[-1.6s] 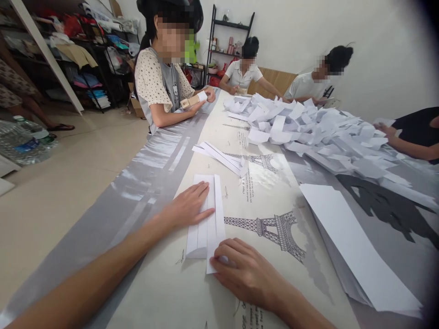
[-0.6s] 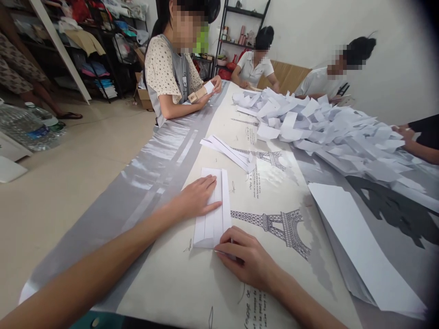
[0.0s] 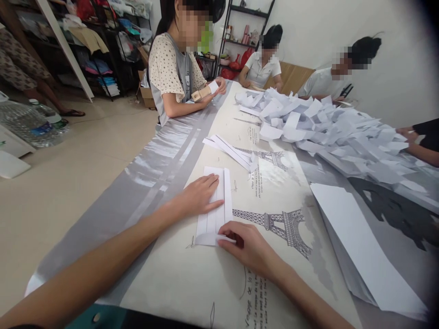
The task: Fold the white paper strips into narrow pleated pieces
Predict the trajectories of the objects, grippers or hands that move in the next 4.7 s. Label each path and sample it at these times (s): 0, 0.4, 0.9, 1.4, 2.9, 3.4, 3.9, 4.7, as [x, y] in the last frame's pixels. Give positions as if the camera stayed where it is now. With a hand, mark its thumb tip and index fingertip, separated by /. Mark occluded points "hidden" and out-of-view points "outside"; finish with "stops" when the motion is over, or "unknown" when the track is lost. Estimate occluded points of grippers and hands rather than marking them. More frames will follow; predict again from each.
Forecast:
folded white paper strip: [224, 206] [232, 206] [240, 209] [235, 206] [233, 212] [234, 218] [235, 216] [232, 214]
left hand: [224, 202]/[221, 182] [223, 201]/[222, 182] [228, 210]/[229, 200] [225, 233]/[222, 215] [226, 245]/[222, 217] [231, 243]/[223, 219] [235, 246]/[223, 220] [234, 247]/[223, 220]
right hand: [221, 241]/[219, 238] [224, 240]/[223, 236] [223, 238]/[232, 228] [232, 237]/[239, 248] [229, 270]/[228, 244] [245, 264]/[231, 243] [249, 267]/[231, 249] [255, 254]/[237, 249]

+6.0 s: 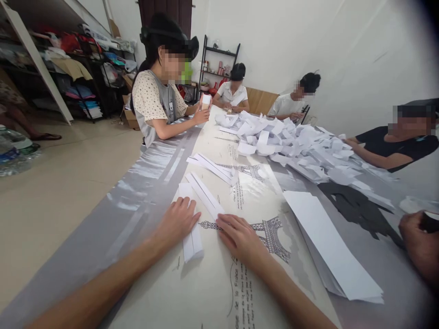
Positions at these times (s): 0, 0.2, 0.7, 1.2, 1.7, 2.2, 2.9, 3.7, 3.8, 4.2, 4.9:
folded white paper strip: [189, 222] [198, 226] [202, 227] [200, 223] [199, 222] [199, 227] [201, 229] [200, 228] [198, 227] stops
folded white paper strip: [206, 196] [201, 191] [207, 172] [207, 168] stops
white paper sheet: [328, 243] [328, 243] [328, 243] [330, 241] [327, 238] [241, 233] [232, 239] [231, 236] [230, 236] [227, 236] [226, 237]
left hand: [197, 212]/[192, 211] [202, 217]/[196, 217] [203, 219]/[199, 219] [199, 215]/[201, 207] [199, 214]/[200, 210] [200, 217]/[203, 211] [206, 221]/[211, 207] [211, 236]/[218, 220] [209, 234]/[218, 219] [209, 231]/[209, 214] [210, 228]/[207, 207]
right hand: [224, 230]/[215, 223] [223, 219]/[219, 212] [228, 188]/[225, 186] [278, 209]/[281, 198] [305, 226]/[304, 234] [252, 198]/[247, 196] [233, 223]/[233, 214] [220, 231]/[214, 212] [219, 232]/[213, 213] [220, 233]/[210, 215] [220, 232]/[207, 218]

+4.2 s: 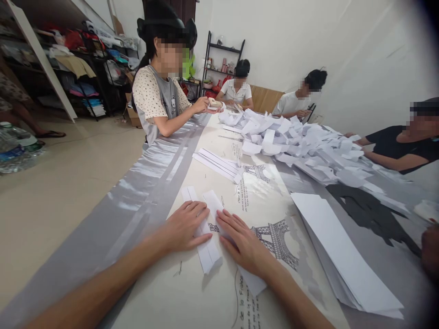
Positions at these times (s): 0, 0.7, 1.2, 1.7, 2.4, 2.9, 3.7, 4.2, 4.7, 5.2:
left hand: [213, 234]/[213, 215] [214, 230]/[211, 208] [214, 231]/[211, 209] [215, 227]/[213, 207] [213, 227]/[220, 211] [213, 227]/[220, 210] [226, 224]/[225, 214] [221, 217]/[218, 221] [225, 218]/[223, 206] [224, 218]/[222, 208]
right hand: [224, 236]/[214, 217] [225, 235]/[211, 220] [225, 234]/[212, 220] [224, 234]/[211, 219] [235, 236]/[218, 221] [240, 239]/[220, 221] [242, 241]/[222, 223] [259, 262]/[238, 239] [284, 318]/[261, 284] [229, 219]/[223, 211]

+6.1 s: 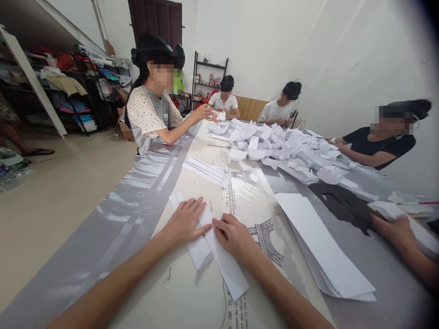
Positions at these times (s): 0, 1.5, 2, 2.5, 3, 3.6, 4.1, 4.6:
folded white paper strip: [189, 229] [179, 246] [179, 246] [179, 246] [179, 246] [178, 246] [186, 247] [185, 248]
white paper sheet: [220, 249] [218, 233] [218, 217] [219, 212] [218, 198] [241, 214] [238, 237] [232, 245]
left hand: [211, 226]/[208, 206] [196, 219]/[194, 223] [179, 205]/[178, 209] [177, 205]/[175, 209] [176, 199]/[175, 201] [195, 211]/[189, 223] [201, 222]/[203, 213] [209, 235]/[214, 221]
right hand: [218, 227]/[213, 226] [244, 230]/[245, 236] [259, 214]/[259, 217] [261, 202]/[262, 206] [266, 195]/[263, 197] [249, 202]/[248, 196] [235, 217]/[226, 204] [227, 222]/[217, 210]

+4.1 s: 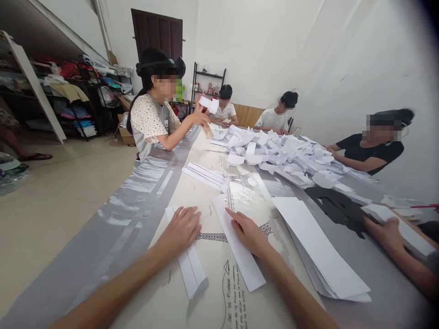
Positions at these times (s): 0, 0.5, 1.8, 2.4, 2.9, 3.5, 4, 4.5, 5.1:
white paper sheet: [237, 240] [231, 248] [232, 251] [230, 251] [230, 251] [231, 252] [230, 251] [230, 250] [228, 245]
left hand: [201, 225]/[203, 217] [208, 238]/[213, 225] [207, 238]/[210, 222] [208, 237]/[211, 217] [209, 237]/[211, 218] [210, 237]/[209, 218] [209, 235]/[212, 218] [210, 238]/[212, 219] [216, 246]/[219, 225]
right hand: [234, 220]/[225, 208] [226, 225]/[216, 214] [213, 235]/[206, 221] [211, 238]/[204, 223] [211, 239]/[204, 224] [222, 249]/[212, 229] [225, 255]/[213, 234] [224, 255]/[214, 234] [232, 270]/[220, 245]

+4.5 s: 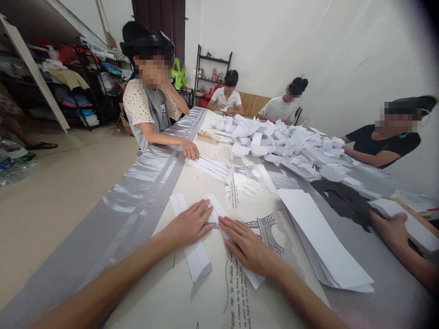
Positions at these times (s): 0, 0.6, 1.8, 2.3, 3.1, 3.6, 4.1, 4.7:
folded white paper strip: [190, 236] [195, 241] stops
left hand: [214, 227]/[215, 209] [219, 235]/[223, 214] [231, 233]/[219, 206] [231, 233]/[219, 207] [235, 238]/[221, 207] [234, 242]/[221, 206] [232, 244]/[220, 200] [233, 243]/[218, 197]
right hand: [228, 243]/[217, 223] [235, 258]/[223, 234] [252, 288]/[239, 255] outside/[259, 290] [240, 244]/[231, 242] [266, 284]/[258, 287] [226, 221]/[219, 220] [216, 208]/[212, 207]

